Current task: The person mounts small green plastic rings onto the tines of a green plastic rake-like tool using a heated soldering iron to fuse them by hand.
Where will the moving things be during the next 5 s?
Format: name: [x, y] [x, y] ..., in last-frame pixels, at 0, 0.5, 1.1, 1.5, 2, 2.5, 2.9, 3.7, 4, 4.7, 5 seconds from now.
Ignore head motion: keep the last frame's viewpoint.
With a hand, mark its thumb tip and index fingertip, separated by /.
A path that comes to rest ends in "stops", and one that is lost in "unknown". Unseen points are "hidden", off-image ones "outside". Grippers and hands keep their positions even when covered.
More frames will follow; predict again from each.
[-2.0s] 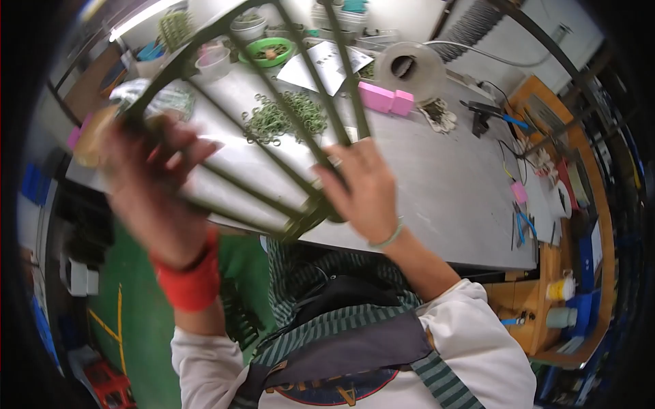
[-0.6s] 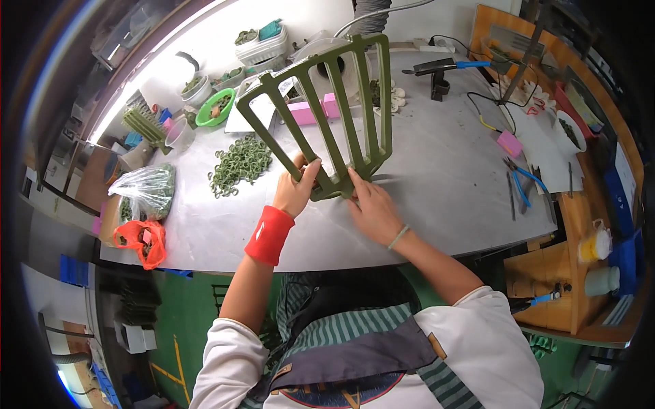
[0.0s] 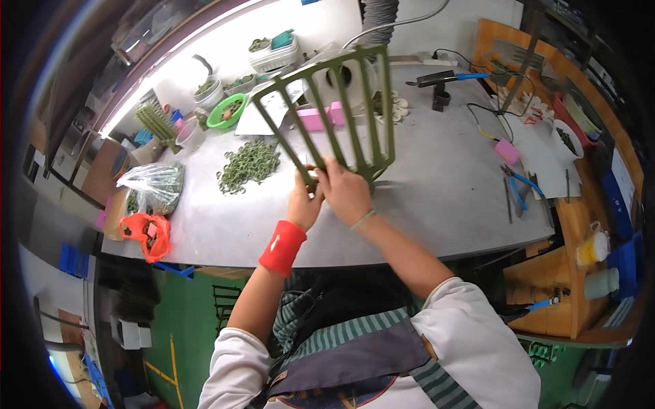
green plastic slotted rake-like frame: [330, 118] [314, 124] [322, 119] [329, 119] [329, 137] [337, 173] [361, 189] stops
blue-handled soldering iron: [457, 77] [457, 77] [457, 77] [457, 77] [457, 77] [457, 77] [457, 77] [468, 75] [472, 81] [479, 82] [472, 85]
left hand: [322, 185]/[311, 168] [306, 180]/[296, 169] [293, 145]/[286, 139] [305, 165]/[290, 145] [299, 158]/[300, 157] [292, 168]/[302, 171] [329, 209]/[335, 208] [293, 165]/[294, 163] [284, 257]/[285, 257] [317, 309]/[308, 297] [326, 316]/[313, 300]
right hand: [319, 173]/[325, 163] [383, 161]/[397, 147] [368, 159]/[383, 139] [316, 184]/[316, 155] [369, 147]/[378, 138] [379, 164]/[377, 155] [459, 119]/[456, 128] [484, 70]/[481, 74] [488, 78]/[482, 78] [497, 81]/[491, 81] [492, 81]/[488, 82]

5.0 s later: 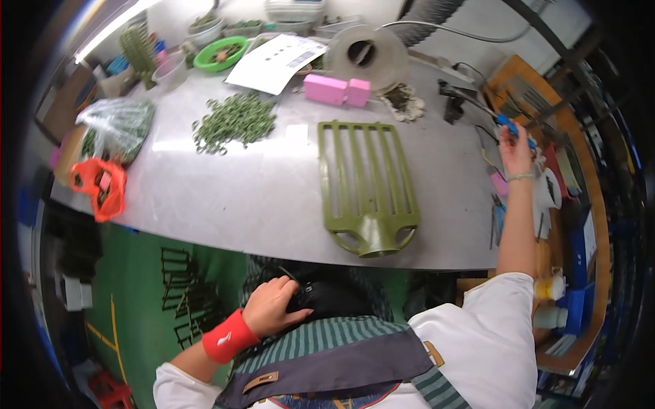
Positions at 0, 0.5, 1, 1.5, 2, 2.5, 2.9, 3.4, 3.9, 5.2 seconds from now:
blue-handled soldering iron: [498, 119] [492, 119] [481, 114] [490, 121] [507, 122] [524, 140] [511, 148] [516, 163] [503, 144] [451, 133]
stained white work glove: [402, 101] [402, 101] [402, 101] [402, 101] [402, 96] [427, 132] [460, 128] stops
thin metal scraper blade: [492, 227] [492, 227] [492, 227] [492, 227] [492, 227] [492, 227] [492, 227] [492, 227] [486, 229] [448, 166]
left hand: [310, 313]/[295, 294] [295, 319]/[288, 307] [292, 316]/[285, 310] [273, 334]/[266, 329] [396, 124]/[396, 119] [418, 159]/[427, 156] [475, 168]/[486, 149] [486, 172]/[495, 163] [476, 152]/[481, 150] [433, 129]/[425, 139]
right hand: [518, 124]/[512, 122] [508, 123]/[503, 122] [498, 115]/[494, 115] [507, 123]/[501, 123] [522, 137]/[513, 135] [538, 165]/[531, 163] [506, 165]/[508, 159] [473, 198]/[480, 194] [489, 246]/[492, 245] [456, 173]/[455, 175]

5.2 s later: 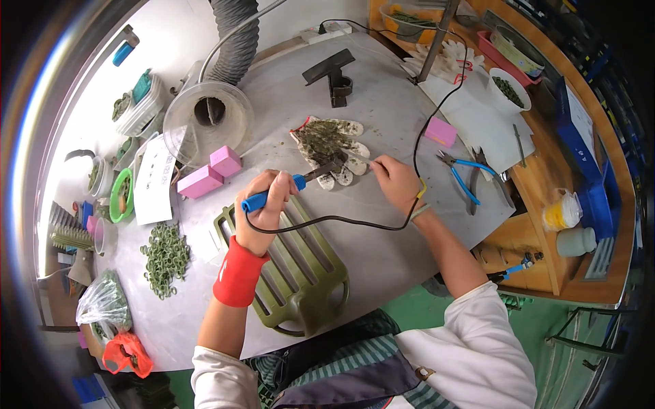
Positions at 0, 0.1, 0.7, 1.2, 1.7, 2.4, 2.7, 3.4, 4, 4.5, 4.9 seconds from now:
blue-handled soldering iron: [297, 183] [297, 182] [294, 172] [290, 165] [290, 160] [290, 159] [289, 157] [287, 155] [291, 159] [294, 159] [296, 158]
thin metal scraper blade: [363, 162] [350, 162] [356, 160] [350, 159] [351, 154] [351, 156] [355, 154] [357, 155] [358, 157] [358, 154] [352, 153]
left hand: [286, 178]/[290, 192] [283, 174]/[287, 194] [281, 152]/[283, 180] [278, 144]/[274, 175] [275, 136]/[274, 171] [276, 134]/[273, 170] [275, 132]/[270, 168] [270, 127]/[269, 163] [280, 130]/[277, 164] [293, 136]/[285, 168] [296, 140]/[288, 167]
right hand: [375, 164]/[377, 165] [364, 168]/[369, 170] [369, 164]/[379, 169] [362, 165]/[372, 169] [363, 162]/[373, 165] [363, 163]/[373, 165] [366, 161]/[377, 164] [367, 165]/[378, 170] [369, 165]/[380, 168] [369, 159]/[378, 163] [365, 159]/[374, 162]

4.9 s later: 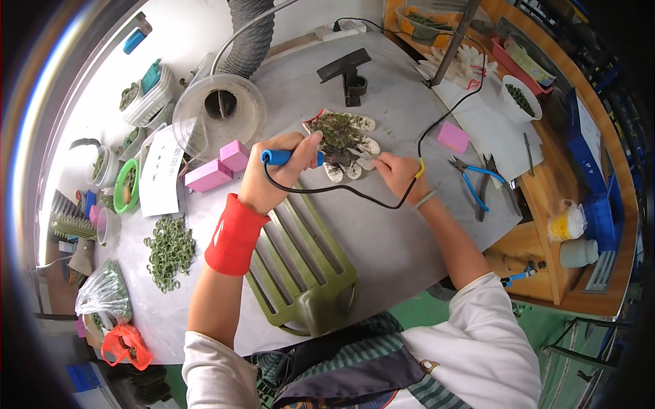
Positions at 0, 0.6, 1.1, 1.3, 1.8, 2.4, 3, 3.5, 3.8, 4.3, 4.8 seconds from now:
blue-handled soldering iron: [314, 158] [309, 160] [311, 158] [310, 157] [305, 157] [308, 163] [297, 163] [286, 171] [282, 178] stops
thin metal scraper blade: [366, 155] [371, 157] [370, 157] [370, 158] [370, 157] [375, 155] [362, 165] [397, 134] [361, 154] [368, 153] [389, 112]
left hand: [316, 140]/[305, 167] [300, 134]/[295, 167] [303, 131]/[298, 163] [302, 130]/[297, 162] [297, 130]/[293, 164] [302, 142]/[298, 172] [279, 137]/[289, 163] [249, 168]/[263, 164] [250, 177]/[266, 177] [252, 178]/[263, 178] [252, 182]/[260, 180]
right hand: [378, 161]/[387, 165] [380, 166]/[390, 170] [378, 170]/[390, 175] [379, 169]/[391, 174] [378, 166]/[388, 170] [382, 165]/[391, 168] [379, 170]/[391, 174] [396, 153]/[399, 157] [372, 166]/[377, 173] [379, 161]/[384, 172] [395, 125]/[379, 128]

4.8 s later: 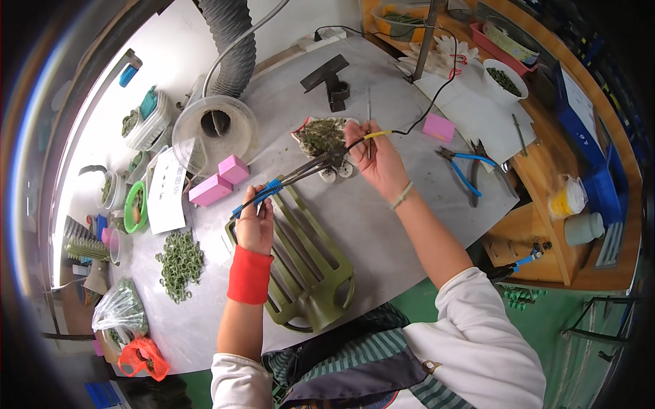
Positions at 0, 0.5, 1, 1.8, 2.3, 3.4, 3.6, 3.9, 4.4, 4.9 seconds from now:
thin metal scraper blade: [369, 110] [352, 150] [347, 155] [359, 154] stops
right hand: [377, 121]/[361, 127] [358, 158]/[363, 164] [361, 158]/[366, 162] [366, 158]/[371, 160] [365, 158]/[371, 161] [363, 156]/[367, 157] [365, 157]/[370, 161] [364, 163]/[372, 166] stops

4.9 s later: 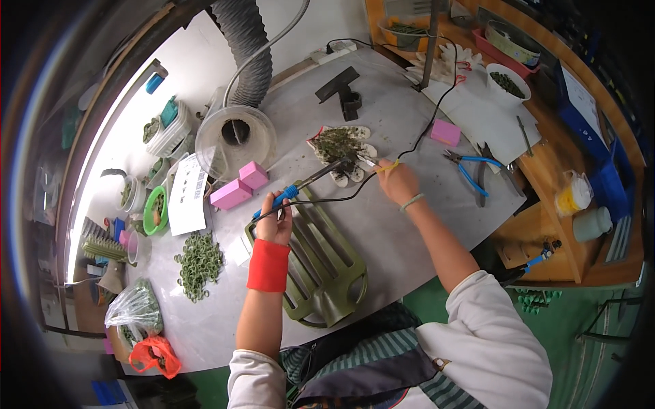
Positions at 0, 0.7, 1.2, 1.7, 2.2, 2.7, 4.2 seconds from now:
blue-handled soldering iron: [292, 191] [285, 190] [287, 191] [288, 188] [286, 187] [285, 187] [297, 167]
thin metal scraper blade: [367, 161] [356, 160] [360, 165] [362, 162] [361, 163] [359, 166] [409, 159]
left hand: [268, 193]/[274, 194] [262, 192]/[269, 192] [264, 193]/[272, 193] [264, 190]/[271, 191] [263, 188]/[270, 189] [263, 189]/[267, 189] [274, 163]/[284, 164]
right hand: [373, 169]/[380, 170] [368, 167]/[375, 168] [369, 173]/[380, 183] [369, 170]/[375, 173] [369, 171]/[378, 179] [366, 176]/[375, 182] [431, 175]/[423, 161]

